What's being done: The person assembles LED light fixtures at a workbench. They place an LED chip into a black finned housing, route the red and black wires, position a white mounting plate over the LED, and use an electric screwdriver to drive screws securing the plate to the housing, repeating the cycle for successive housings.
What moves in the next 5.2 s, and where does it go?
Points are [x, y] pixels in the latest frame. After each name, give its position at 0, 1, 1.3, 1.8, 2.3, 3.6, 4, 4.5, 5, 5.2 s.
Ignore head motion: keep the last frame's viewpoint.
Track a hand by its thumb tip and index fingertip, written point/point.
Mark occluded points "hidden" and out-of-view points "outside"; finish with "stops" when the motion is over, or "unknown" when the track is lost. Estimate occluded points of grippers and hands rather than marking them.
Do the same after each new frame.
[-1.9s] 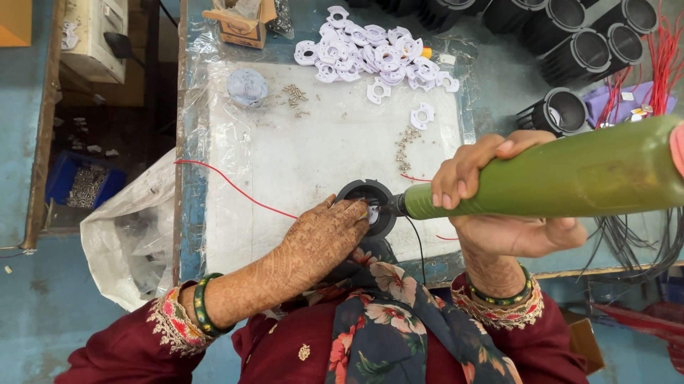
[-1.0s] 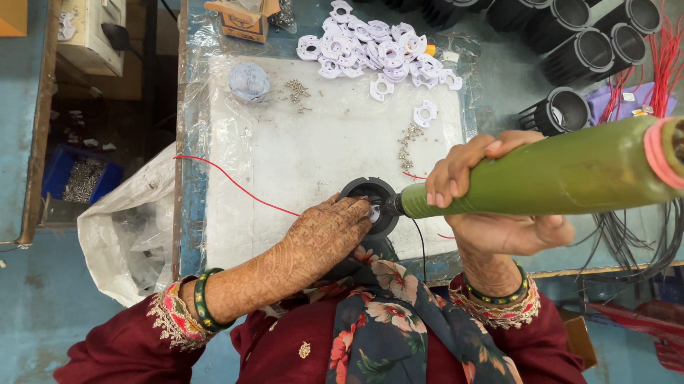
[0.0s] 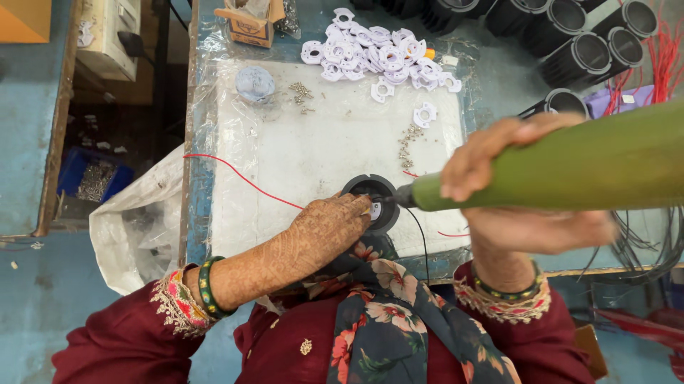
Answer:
green electric screwdriver: [556, 169] [538, 75] [544, 77] [587, 126] [580, 150] [571, 151] [572, 148] [590, 161] [590, 158] [596, 166]
black finned housing with LED and wires: [370, 205] [366, 209] [366, 209] [369, 205] [388, 206] stops
left hand: [356, 243]/[361, 223] [359, 276]/[362, 273] [354, 262]/[360, 252] [353, 241]/[356, 226] [340, 214]/[364, 205] [395, 235]/[374, 153] [326, 125]/[331, 101] [352, 110]/[386, 67] [373, 189]/[376, 168] [374, 194]/[380, 168]
right hand: [615, 210]/[525, 139] [550, 104]/[516, 54] [567, 103]/[525, 58] outside/[622, 80] outside/[589, 121] outside/[580, 126] [670, 178]/[567, 127] [679, 206]/[571, 141] [649, 194]/[547, 138] [667, 210]/[562, 147]

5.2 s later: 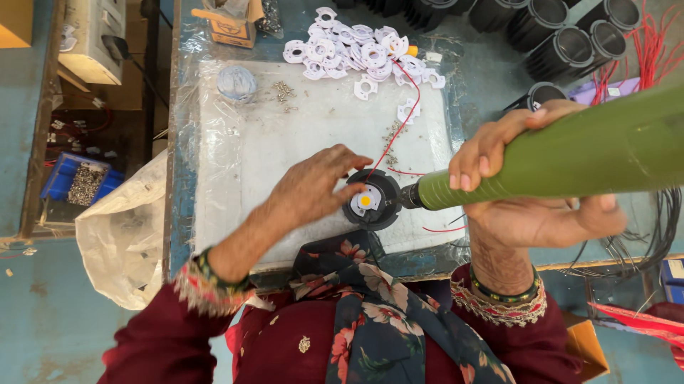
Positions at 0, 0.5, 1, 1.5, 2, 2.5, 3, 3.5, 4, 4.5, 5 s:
green electric screwdriver: [561, 158] [561, 156] [547, 145] [541, 144] [537, 146] [510, 130] [494, 129] [510, 157] [496, 171] [476, 194] [414, 185]
black finned housing with LED and wires: [371, 199] [373, 202] [375, 203] [377, 202] [377, 201] [379, 201] [378, 197] [373, 198] [374, 199] [372, 200] [356, 212]
left hand: [358, 191]/[364, 165] [363, 248]/[369, 206] [357, 234]/[370, 211] [358, 233]/[376, 213] [359, 236]/[376, 213] [354, 246]/[379, 210] [360, 232]/[380, 201] [373, 231]/[369, 169] [371, 234]/[370, 171] [365, 236]/[370, 173] [355, 236]/[356, 175]
right hand: [628, 199]/[529, 140] [623, 193]/[530, 135] [588, 181]/[509, 129] [562, 177]/[494, 122] [546, 180]/[484, 131] [526, 153]/[452, 117] [504, 159]/[444, 121] [527, 200]/[452, 150] [443, 207]/[448, 151] [386, 192]/[418, 163] [366, 194]/[388, 164]

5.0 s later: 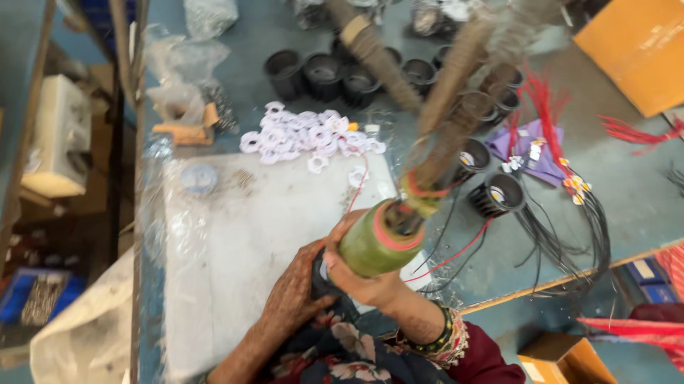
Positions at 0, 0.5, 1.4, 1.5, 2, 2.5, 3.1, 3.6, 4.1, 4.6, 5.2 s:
green electric screwdriver: [376, 241] [384, 185] hidden hidden hidden hidden [332, 105] stops
black finned housing with LED and wires: [329, 275] [329, 268] [323, 265] [316, 265] [320, 268] [323, 267] [336, 268] [342, 265] stops
left hand: [333, 300]/[324, 240] [331, 294]/[314, 236] [332, 277]/[340, 234] [324, 274]/[333, 253] [276, 253]/[279, 240] [223, 224]/[222, 220] [273, 268]/[279, 251] [351, 307]/[353, 297] [345, 304]/[352, 276] [332, 296]/[337, 283] [309, 281]/[307, 273]
right hand: [330, 260]/[344, 230] [345, 222]/[360, 183] [398, 227]/[403, 209] [387, 240]/[388, 226] [334, 269]/[334, 255] [339, 273]/[340, 255] [323, 305]/[353, 241] [383, 274]/[359, 259] [354, 292]/[349, 308] [346, 289]/[344, 290] [342, 288]/[341, 277]

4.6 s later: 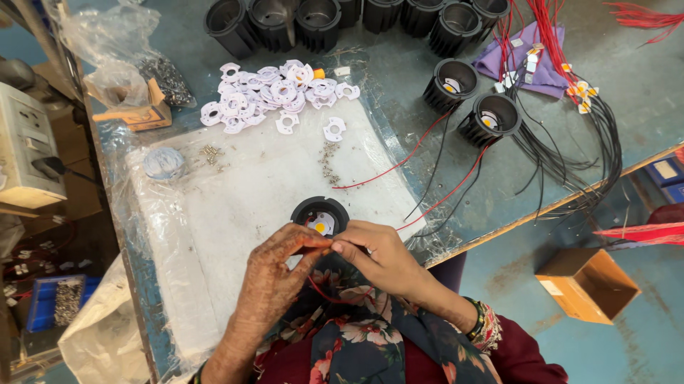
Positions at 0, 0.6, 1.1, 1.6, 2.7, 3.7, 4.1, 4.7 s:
black finned housing with LED and wires: [320, 223] [320, 223] [318, 226] [330, 229] [333, 227] [331, 237] [349, 234] [358, 235]
left hand: [323, 255]/[326, 241] [298, 244]/[295, 237] [315, 271]/[296, 210] [340, 260]/[317, 207] [342, 260]/[320, 205] [341, 262]/[317, 211] [316, 232]/[319, 219] [331, 234]/[332, 228]
right hand: [336, 245]/[335, 246] [330, 245]/[327, 235] [493, 169]/[493, 165] [336, 219]/[335, 213] [342, 217]/[345, 214] [339, 230]/[338, 222] [377, 229]/[368, 223] [376, 231]/[382, 217]

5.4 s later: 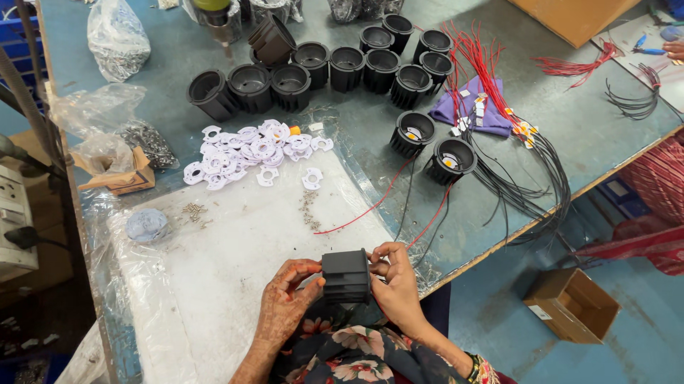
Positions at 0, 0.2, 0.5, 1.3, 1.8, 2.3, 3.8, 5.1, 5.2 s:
black finned housing with LED and wires: [346, 276] [344, 277] [345, 275] [349, 271] [365, 299] [363, 286] [373, 308] [347, 289] [349, 288]
left hand: [321, 283]/[320, 273] [320, 278]/[320, 274] [318, 275]/[319, 272] [157, 320]/[180, 307] [320, 298]/[325, 288] [303, 300]/[319, 284] [317, 307]/[314, 295] [350, 309]/[353, 301] [353, 310]/[356, 301]
right hand: [363, 275]/[376, 255] [364, 273]/[370, 255] [362, 290]/[363, 247] [350, 303]/[347, 236] [358, 332]/[368, 257] [347, 340]/[393, 238] [364, 367]/[379, 257] [338, 325]/[343, 253] [339, 325]/[345, 256]

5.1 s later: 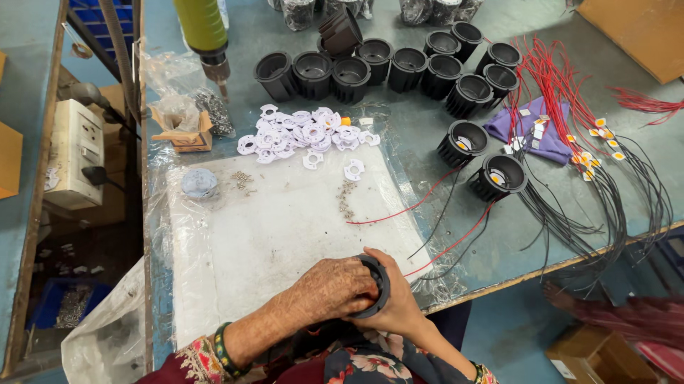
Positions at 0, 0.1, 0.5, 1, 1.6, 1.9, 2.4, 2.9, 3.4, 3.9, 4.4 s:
black finned housing with LED and wires: [366, 286] [368, 285] [367, 288] [358, 287] [349, 277] [349, 277] [367, 279] [345, 237] [365, 179] [444, 156] [445, 158]
left hand: [365, 306]/[370, 298] [368, 307]/[373, 299] [348, 312]/[367, 307] [349, 339]/[358, 310] [341, 327]/[352, 296] [343, 321]/[355, 292] [345, 311]/[359, 301] [327, 266]/[317, 247] [370, 202]/[363, 179] [468, 172]/[465, 152] [396, 41]/[399, 20]
right hand: [350, 318]/[369, 250] [351, 319]/[370, 253] [351, 319]/[372, 255] [343, 319]/[361, 254] [338, 307]/[349, 244] [343, 309]/[349, 246] [357, 313]/[365, 245] [361, 282]/[348, 287] [425, 253]/[425, 250] [473, 265]/[486, 252] [371, 285]/[374, 281]

